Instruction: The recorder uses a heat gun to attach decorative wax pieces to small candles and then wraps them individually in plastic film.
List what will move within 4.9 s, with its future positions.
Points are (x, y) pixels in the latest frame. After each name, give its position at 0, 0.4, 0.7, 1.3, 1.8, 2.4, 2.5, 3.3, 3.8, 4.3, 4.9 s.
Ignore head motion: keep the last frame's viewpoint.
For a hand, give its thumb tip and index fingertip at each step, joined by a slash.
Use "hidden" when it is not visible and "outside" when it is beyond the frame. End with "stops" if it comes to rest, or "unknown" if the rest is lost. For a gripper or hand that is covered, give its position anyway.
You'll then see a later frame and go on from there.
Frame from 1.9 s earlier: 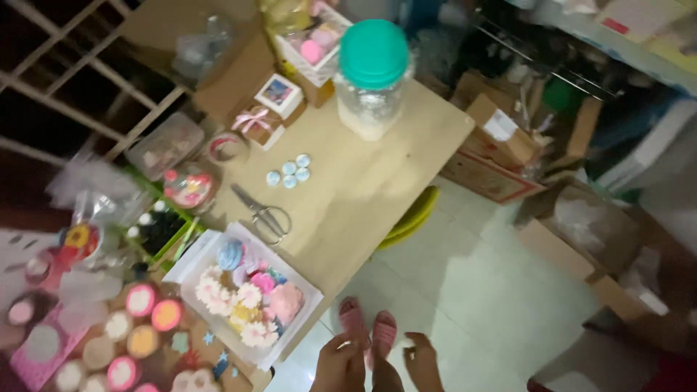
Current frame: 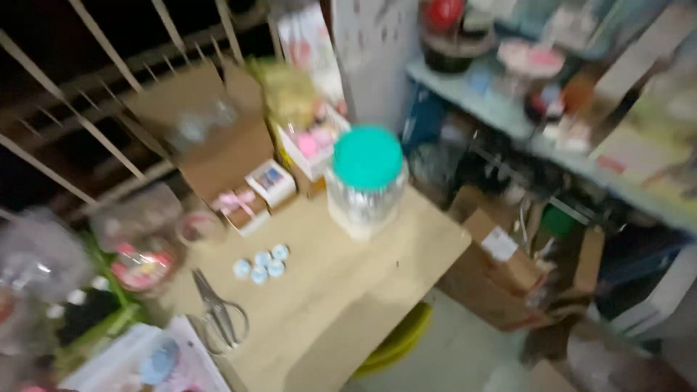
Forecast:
roll of plastic wrapping film: hidden outside (336, 343) (327, 330) (227, 159) (311, 111) (313, 112) (319, 252) (333, 321) (331, 314) (328, 320)

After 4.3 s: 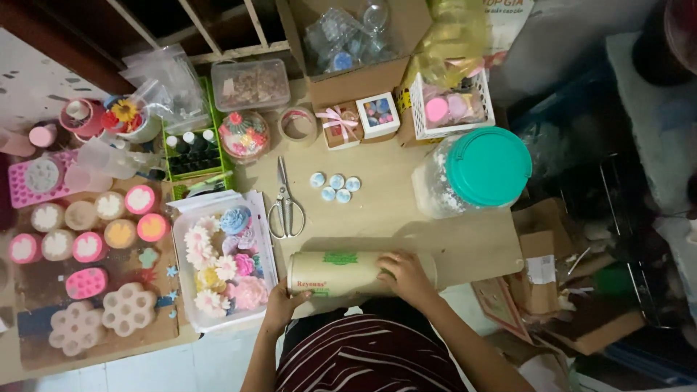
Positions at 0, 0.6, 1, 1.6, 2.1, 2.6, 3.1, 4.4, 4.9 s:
roll of plastic wrapping film: (362, 273) (357, 276) (360, 274) (362, 269) (365, 265) (394, 279) (361, 268) (353, 258) (354, 260)
left hand: (311, 294)/(308, 279) (310, 291)/(307, 276) (311, 289)/(307, 275) (311, 280)/(306, 268) (307, 264)/(308, 258) (366, 289)/(329, 229) (307, 273)/(295, 274) (296, 270)/(304, 268) (360, 270)/(345, 244)
right hand: (379, 277)/(377, 264) (384, 270)/(384, 266) (382, 271)/(382, 269) (385, 265)/(379, 251) (420, 256)/(422, 269) (332, 267)/(355, 265) (412, 227)/(410, 226) (370, 253)/(370, 248) (367, 251)/(369, 245)

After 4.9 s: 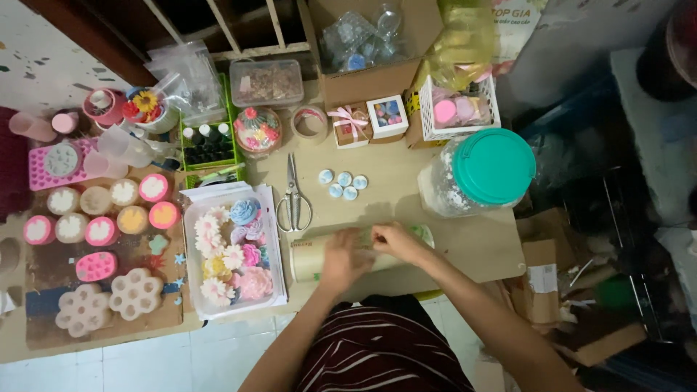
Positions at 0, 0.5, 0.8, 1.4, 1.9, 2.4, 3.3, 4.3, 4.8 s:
small blue-and-white tealight candle: (360, 182) (360, 182) (360, 182) (360, 182) (357, 177) (391, 197) (431, 237) (382, 243) (383, 252)
left hand: (366, 263)/(353, 237) (373, 245)/(371, 242) (377, 257)/(375, 256) (377, 267)/(379, 265) (373, 276)/(373, 274) (371, 269)/(373, 267) (380, 253)/(382, 252) (382, 230)/(385, 229) (380, 228)/(378, 225)
right hand: (374, 244)/(376, 240) (388, 248)/(387, 244) (395, 261)/(392, 259) (395, 238)/(391, 234) (363, 191)/(358, 169) (387, 213)/(390, 194) (444, 227)/(426, 221) (401, 219)/(376, 230) (402, 226)/(383, 223)

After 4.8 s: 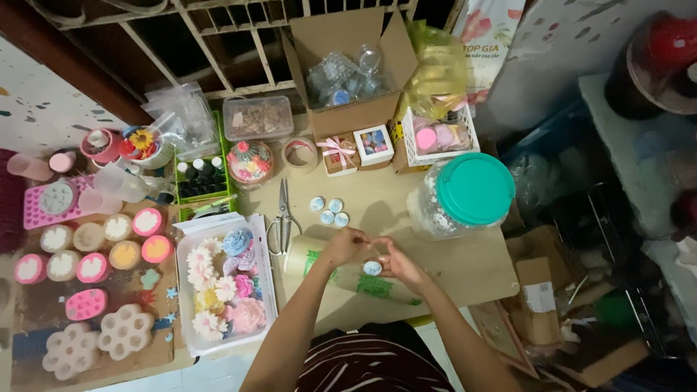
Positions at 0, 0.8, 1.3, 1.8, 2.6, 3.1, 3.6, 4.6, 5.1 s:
metal scissors: (283, 217) (283, 217) (283, 217) (281, 210) (294, 228) (404, 318) (394, 303) (413, 290) (384, 279)
left hand: (370, 246)/(368, 243) (377, 288)/(380, 257) (374, 263)/(377, 255) (371, 273)/(374, 269) (374, 264)/(377, 265) (368, 251)/(372, 256) (368, 253)/(374, 257) (374, 247)/(379, 249) (374, 245)/(378, 247)
right hand: (391, 242)/(373, 241) (386, 249)/(375, 258) (389, 242)/(376, 258) (286, 225)/(286, 221) (301, 261)/(317, 248) (422, 326)/(386, 347) (404, 305)/(376, 326) (419, 309)/(429, 290) (387, 305)/(400, 286)

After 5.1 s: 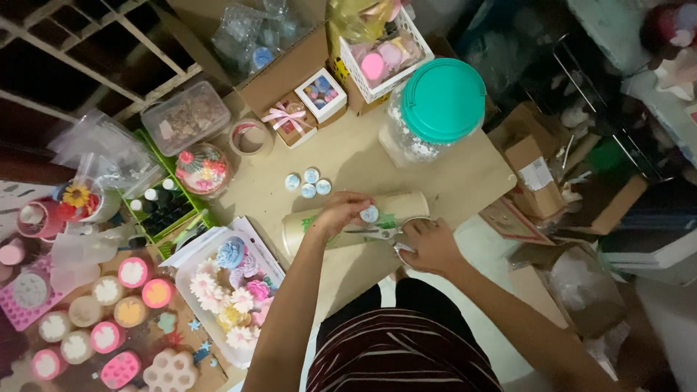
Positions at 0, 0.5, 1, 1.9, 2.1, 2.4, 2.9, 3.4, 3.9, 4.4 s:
metal scissors: (389, 233) (385, 248) (444, 95) (451, 100) stops
small blue-and-white tealight candle: (369, 213) (372, 201) (382, 214) (421, 230) (422, 228) (438, 240) (437, 250) (445, 259) (445, 259) (456, 260)
left hand: (367, 202)/(372, 202) (364, 191)/(371, 190) (363, 207)/(375, 203) (399, 211)/(419, 211) (404, 214)/(415, 210) (451, 264)/(441, 225) (461, 270)/(437, 227) (467, 270)/(442, 238) (466, 279)/(451, 238) (462, 293)/(466, 227)
right hand: (401, 253)/(406, 232) (395, 264)/(406, 252) (451, 124)/(467, 99) (441, 234)/(442, 229) (437, 236)/(439, 227) (438, 244)/(453, 234) (471, 243)/(466, 247) (444, 235)/(443, 236) (432, 260)/(423, 264) (466, 277)/(470, 230)

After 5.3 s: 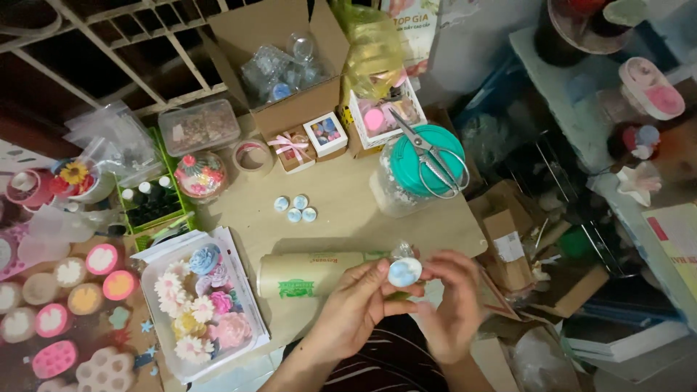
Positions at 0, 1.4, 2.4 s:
roll of plastic wrapping film: (327, 274) (327, 274) (322, 261)
small blue-and-white tealight candle: (404, 271) (308, 242) (273, 225)
left hand: (380, 261)/(413, 265) (296, 239)/(307, 240) (268, 254)/(252, 253)
right hand: (415, 293)/(430, 261) (435, 266)/(433, 262) (413, 269)/(411, 264)

